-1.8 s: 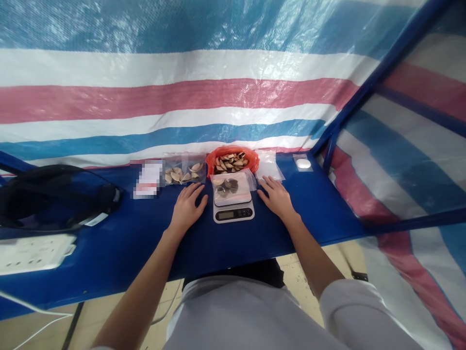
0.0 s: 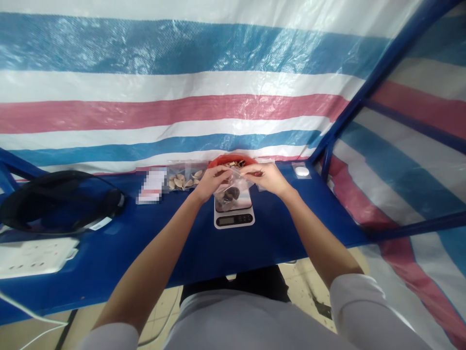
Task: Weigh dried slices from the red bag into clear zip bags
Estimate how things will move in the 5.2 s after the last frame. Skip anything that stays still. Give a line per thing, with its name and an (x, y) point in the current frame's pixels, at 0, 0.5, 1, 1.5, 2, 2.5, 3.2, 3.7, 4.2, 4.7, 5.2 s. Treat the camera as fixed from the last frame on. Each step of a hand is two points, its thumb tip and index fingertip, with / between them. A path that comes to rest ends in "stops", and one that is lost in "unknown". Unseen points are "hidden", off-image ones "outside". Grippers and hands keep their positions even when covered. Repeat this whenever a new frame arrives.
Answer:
left hand: (235, 172)/(234, 174) (225, 171)/(223, 176) (228, 172)/(226, 177) (229, 176)/(228, 179) (223, 179)/(223, 180) (221, 180)/(221, 180) (221, 179)/(221, 180) (221, 179)/(220, 181) (226, 180)/(224, 182) stops

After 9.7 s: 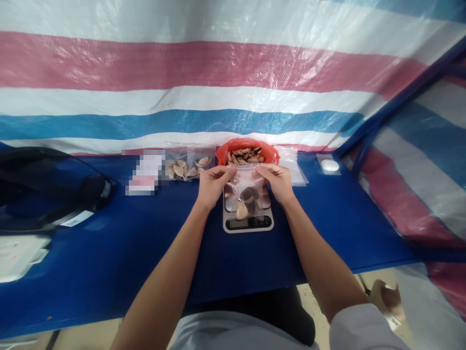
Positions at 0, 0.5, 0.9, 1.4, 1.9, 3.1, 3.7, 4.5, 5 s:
clear zip bag filled with dark dried slices: (247, 193) (246, 195) (241, 187) (211, 166) (187, 148) (179, 161) (176, 157) (176, 163) (176, 163)
left hand: (239, 168)/(236, 174) (240, 170)/(238, 172) (230, 163)/(231, 162) (197, 157)/(195, 151) (188, 171)/(191, 154) (183, 168)/(188, 157) (189, 170)/(190, 157) (217, 198)/(216, 184) (217, 198)/(216, 184)
right hand: (257, 167)/(255, 171) (254, 167)/(253, 172) (251, 174)/(251, 166) (218, 159)/(220, 157) (187, 140)/(190, 140) (199, 174)/(197, 168) (215, 178)/(209, 172) (279, 187)/(278, 177) (279, 188)/(276, 179)

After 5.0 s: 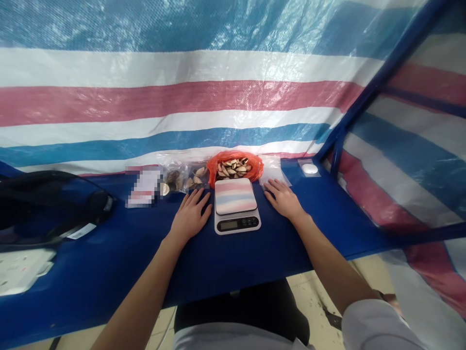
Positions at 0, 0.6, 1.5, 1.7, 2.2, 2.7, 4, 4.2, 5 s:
clear zip bag: (274, 170) (274, 170) (270, 175) (271, 175) (254, 181) (236, 188) (228, 165) (224, 169) (216, 181)
left hand: (210, 206)/(209, 194) (210, 206)/(212, 194) (210, 205)/(211, 194) (209, 202)/(209, 192) (235, 173)/(238, 171) (226, 175)/(230, 170) (213, 160)/(212, 161) (213, 156)/(209, 158) (221, 163)/(220, 164)
right hand: (266, 193)/(263, 185) (263, 185)/(260, 181) (269, 176)/(267, 177) (271, 173)/(270, 176) (250, 169)/(246, 170) (242, 169)/(239, 172) (232, 153)/(231, 157) (227, 159)/(226, 163) (228, 166)/(226, 168)

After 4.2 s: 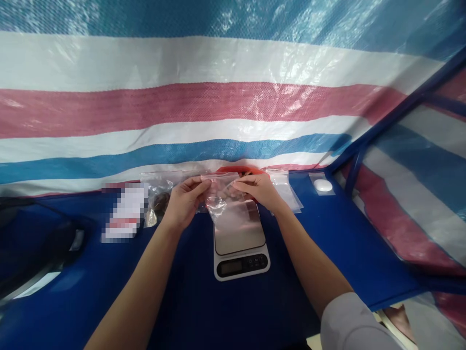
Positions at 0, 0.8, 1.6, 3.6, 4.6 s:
clear zip bag: (228, 198) (217, 213) (219, 213) (228, 210) (209, 202)
left hand: (214, 183)/(209, 182) (224, 190)/(222, 187) (227, 191)/(224, 202) (242, 211)/(232, 180) (223, 191)/(214, 177)
right hand: (232, 185)/(230, 186) (232, 193)/(229, 193) (229, 200)/(227, 202) unknown

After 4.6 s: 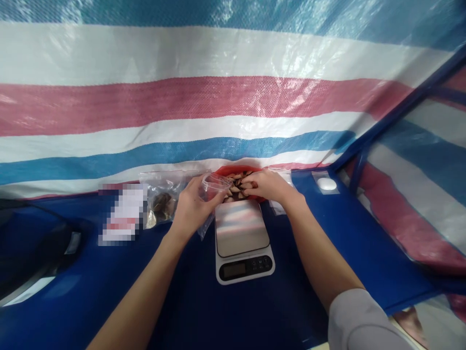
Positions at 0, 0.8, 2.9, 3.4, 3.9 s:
clear zip bag: (210, 201) (215, 202) (221, 208) (219, 207) (214, 201)
dried brown slice: hidden (245, 187) (243, 191) (231, 190) hidden
left hand: (225, 190)/(215, 176) (229, 193)/(221, 178) (239, 206)/(236, 184) (236, 201)/(230, 181) (230, 196)/(224, 181)
right hand: (245, 190)/(242, 190) (245, 189)/(243, 189) (232, 198)/(224, 199) (233, 196)/(225, 192) (241, 191)/(240, 190)

